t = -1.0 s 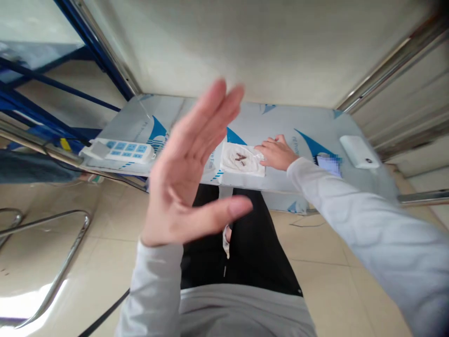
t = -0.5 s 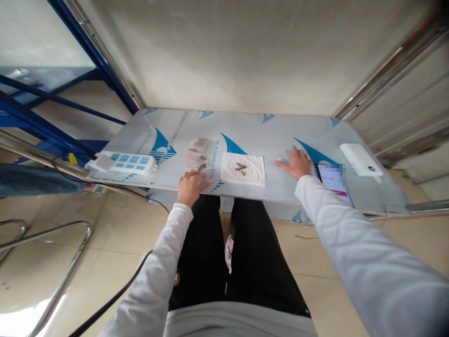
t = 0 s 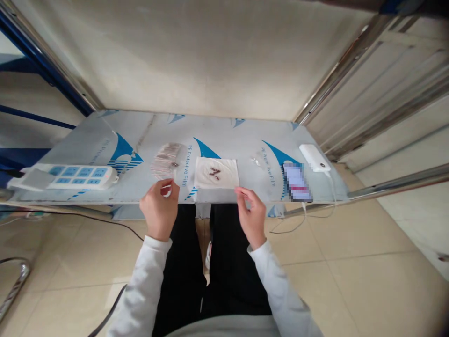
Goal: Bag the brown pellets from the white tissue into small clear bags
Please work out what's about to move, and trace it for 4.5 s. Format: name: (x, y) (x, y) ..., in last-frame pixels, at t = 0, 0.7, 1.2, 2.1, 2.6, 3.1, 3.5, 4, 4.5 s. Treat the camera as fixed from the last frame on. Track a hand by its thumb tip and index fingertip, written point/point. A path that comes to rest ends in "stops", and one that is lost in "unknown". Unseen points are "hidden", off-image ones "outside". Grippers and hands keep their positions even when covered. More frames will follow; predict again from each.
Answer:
small clear zip bag: (167, 188) (211, 182) (211, 183) (214, 187) (225, 172) (213, 168) (211, 168) (246, 156) (253, 167)
left hand: (176, 183)/(174, 182) (213, 182)/(214, 182) (213, 183)/(215, 185) (210, 188)/(212, 191) (184, 176)/(188, 184) (170, 186)/(172, 190) (173, 186)/(175, 190) (166, 178)/(166, 175) (164, 152)/(166, 153)
right hand: (241, 193)/(235, 187) (214, 179)/(209, 181) (214, 186)/(210, 185) (212, 207)/(211, 175) (218, 180)/(220, 169) (217, 167)/(216, 170) (213, 170)/(213, 177) (240, 159)/(244, 150) (251, 170)/(260, 160)

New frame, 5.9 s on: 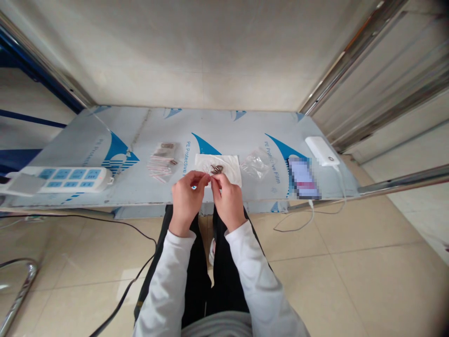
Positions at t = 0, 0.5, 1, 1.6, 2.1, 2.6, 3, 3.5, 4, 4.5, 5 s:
small clear zip bag: (209, 182) (212, 184) (213, 181) (218, 166) (215, 165) (254, 159) (254, 162) (254, 162) (254, 162) (254, 162) hidden
small clear zip bag: hidden hidden hidden hidden (161, 166) (158, 157) (170, 176) (217, 190) (216, 194) (215, 191) (218, 167)
left hand: (208, 176)/(208, 178) (207, 176)/(207, 177) (209, 174)/(211, 174) (162, 171)/(163, 164) (160, 159)/(163, 159) (151, 154)/(153, 154) (181, 174)/(179, 171) (219, 195)/(217, 196) (206, 193)/(205, 198) (205, 189)/(203, 193) (169, 171)/(168, 171)
right hand: (212, 180)/(210, 179) (207, 195)/(205, 165) (204, 188)/(210, 167) (222, 163)/(219, 164) (221, 161)/(212, 161) (246, 163)/(256, 144) (264, 162)/(266, 153) (220, 190)/(215, 193) (224, 192)/(219, 179) (206, 202)/(210, 180) (222, 169)/(218, 163)

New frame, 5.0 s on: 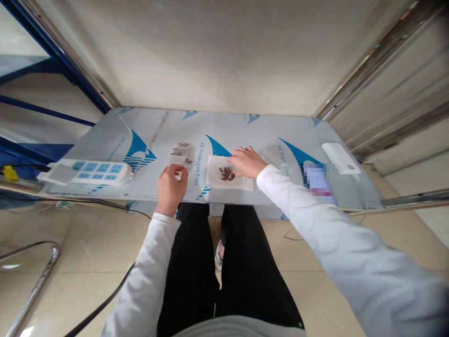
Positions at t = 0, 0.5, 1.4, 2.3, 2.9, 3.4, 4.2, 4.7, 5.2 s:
small clear zip bag: (232, 168) (226, 169) (265, 157) (269, 164) stops
small clear zip bag: hidden (181, 162) (180, 159) (216, 186) (224, 191) (218, 228) hidden hidden hidden
left hand: (186, 170)/(184, 170) (178, 163)/(184, 156) (172, 158)/(173, 159) (218, 183)/(219, 183) (213, 190)/(213, 191) (202, 202)/(205, 207) (181, 224)/(183, 216) (169, 197)/(171, 197) (186, 165)/(187, 161)
right hand: (235, 171)/(231, 165) (230, 164)/(227, 171) (258, 159)/(269, 140) (218, 187)/(217, 178) (234, 185)/(234, 180) (234, 203)/(227, 196) (259, 220)/(256, 213) (253, 222)/(248, 216) (246, 223)/(240, 219)

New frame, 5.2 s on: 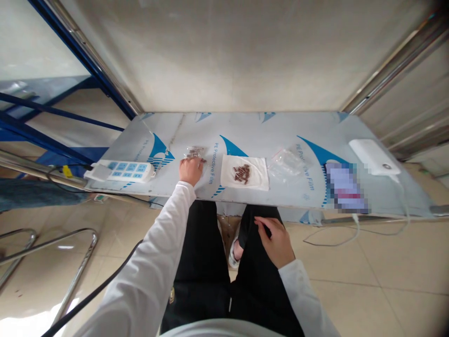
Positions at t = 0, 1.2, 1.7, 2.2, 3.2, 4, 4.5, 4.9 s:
small clear zip bag: (196, 164) (204, 181) (233, 198) (221, 199) (246, 168) (236, 167) (270, 165) (289, 162)
left hand: (201, 165)/(202, 161) (200, 171)/(204, 173) (232, 193)/(231, 193) (215, 196)/(216, 196) (209, 177)/(212, 180) (205, 184)/(207, 185) (193, 168)/(195, 161) (182, 163)/(185, 161)
right hand: (260, 223)/(254, 219) (221, 180)/(216, 179) (235, 199)/(233, 199) (259, 198)/(259, 197) (244, 172)/(246, 160) (250, 169)/(244, 168) (267, 167)/(274, 151) (274, 161)/(287, 143)

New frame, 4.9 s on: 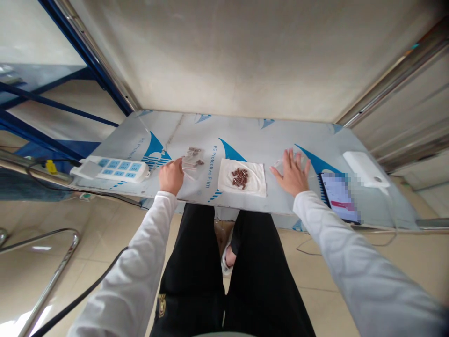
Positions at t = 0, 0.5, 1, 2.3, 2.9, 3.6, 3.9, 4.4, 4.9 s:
small clear zip bag: (184, 167) (216, 182) (231, 198) (236, 202) (233, 207) (237, 193) (241, 186) (249, 173) (240, 171)
left hand: (180, 164)/(182, 162) (217, 178)/(217, 175) (230, 191)/(229, 190) (232, 204)/(231, 199) (232, 204)/(232, 198) (231, 187)/(235, 184) (234, 174)/(239, 173) (192, 163)/(192, 157) (193, 162)/(192, 165)
right hand: (273, 167)/(286, 150) (216, 183)/(214, 177) (234, 200)/(227, 188) (242, 207)/(242, 215) (229, 222)/(234, 187) (224, 200)/(237, 177) (231, 194)/(238, 176) (253, 178)/(250, 170) (245, 168)/(244, 170)

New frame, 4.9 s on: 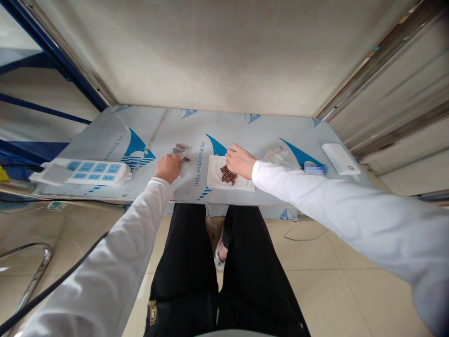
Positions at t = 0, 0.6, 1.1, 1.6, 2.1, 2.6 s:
small clear zip bag: (229, 167) (274, 158) (280, 159) stops
small clear zip bag: (177, 164) (188, 167) (229, 196) (230, 204) (230, 209) (235, 200)
left hand: (180, 160)/(178, 163) (179, 159)/(181, 157) (230, 193)/(225, 189) (235, 201)/(229, 200) (234, 202)/(230, 209) (225, 197)/(228, 202)
right hand: (233, 164)/(232, 166) (265, 156)/(285, 140) (232, 196)/(225, 190) (233, 208)/(229, 202) (234, 208)/(228, 215) (244, 209)/(235, 184)

